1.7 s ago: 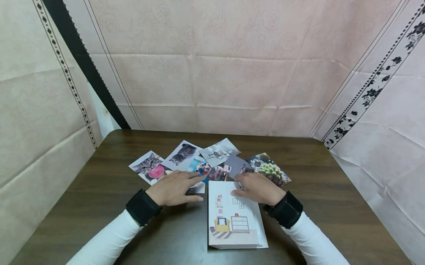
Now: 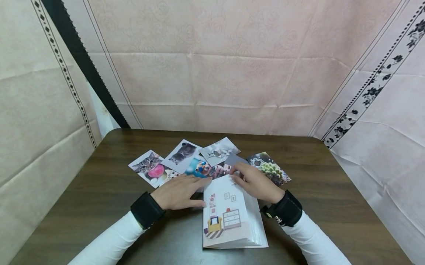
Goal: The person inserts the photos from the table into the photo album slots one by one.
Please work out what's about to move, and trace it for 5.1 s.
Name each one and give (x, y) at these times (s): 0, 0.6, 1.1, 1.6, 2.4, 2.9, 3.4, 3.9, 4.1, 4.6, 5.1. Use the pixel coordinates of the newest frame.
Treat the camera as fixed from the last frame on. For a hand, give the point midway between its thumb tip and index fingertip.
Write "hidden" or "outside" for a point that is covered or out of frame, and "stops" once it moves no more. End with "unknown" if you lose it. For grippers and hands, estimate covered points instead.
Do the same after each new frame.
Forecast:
white photo album: (230, 211) (228, 213) (226, 214) (223, 216) (218, 218) (213, 219) stops
left hand: (207, 190) (207, 189) (210, 180) (207, 173) (187, 175) (181, 180) (179, 185) (178, 189) (179, 190) (182, 190) (185, 189)
right hand: (229, 176) (224, 172) (217, 177) (209, 188) (218, 192) (223, 193) (224, 193) (225, 193) (225, 193) (224, 193) (234, 182)

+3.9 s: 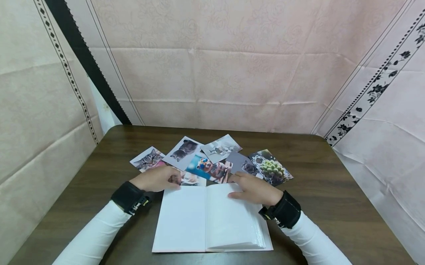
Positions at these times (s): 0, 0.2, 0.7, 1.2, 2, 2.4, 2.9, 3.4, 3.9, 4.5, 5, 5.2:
green succulent photo: (270, 167) (270, 167) (270, 167) (270, 167) (270, 167) (270, 167) (268, 166) (268, 166) (268, 165) (264, 161) (255, 156) (252, 158)
left hand: (180, 186) (180, 187) (183, 187) (186, 187) (188, 189) (187, 188) stops
right hand: (226, 190) (226, 190) (226, 191) (236, 180) (260, 167) (269, 166) (272, 168) (272, 168) (272, 166) (273, 158) (264, 155) (261, 156)

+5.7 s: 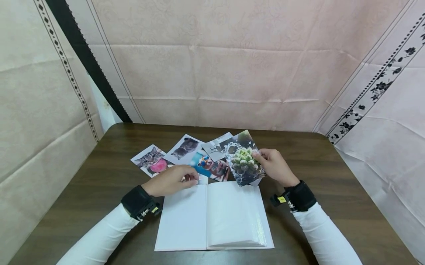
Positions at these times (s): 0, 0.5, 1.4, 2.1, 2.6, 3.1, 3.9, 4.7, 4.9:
green succulent photo: (243, 158) (231, 163) (225, 170) (224, 169) (223, 169) (217, 159) (212, 156) stops
left hand: (196, 182) (200, 175) (205, 168) (206, 169) (207, 174) (201, 166) (196, 163) stops
right hand: (254, 159) (242, 164) (237, 170) (236, 171) (237, 170) (230, 175) (228, 185) stops

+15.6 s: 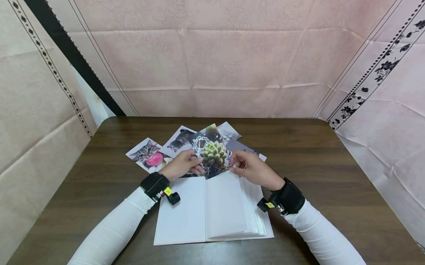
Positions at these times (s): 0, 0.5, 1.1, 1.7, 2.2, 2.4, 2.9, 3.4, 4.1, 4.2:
left hand: (197, 161) (197, 161) (197, 161) (196, 161) (197, 161) (197, 161) (199, 162) (202, 164) (202, 167) (203, 167)

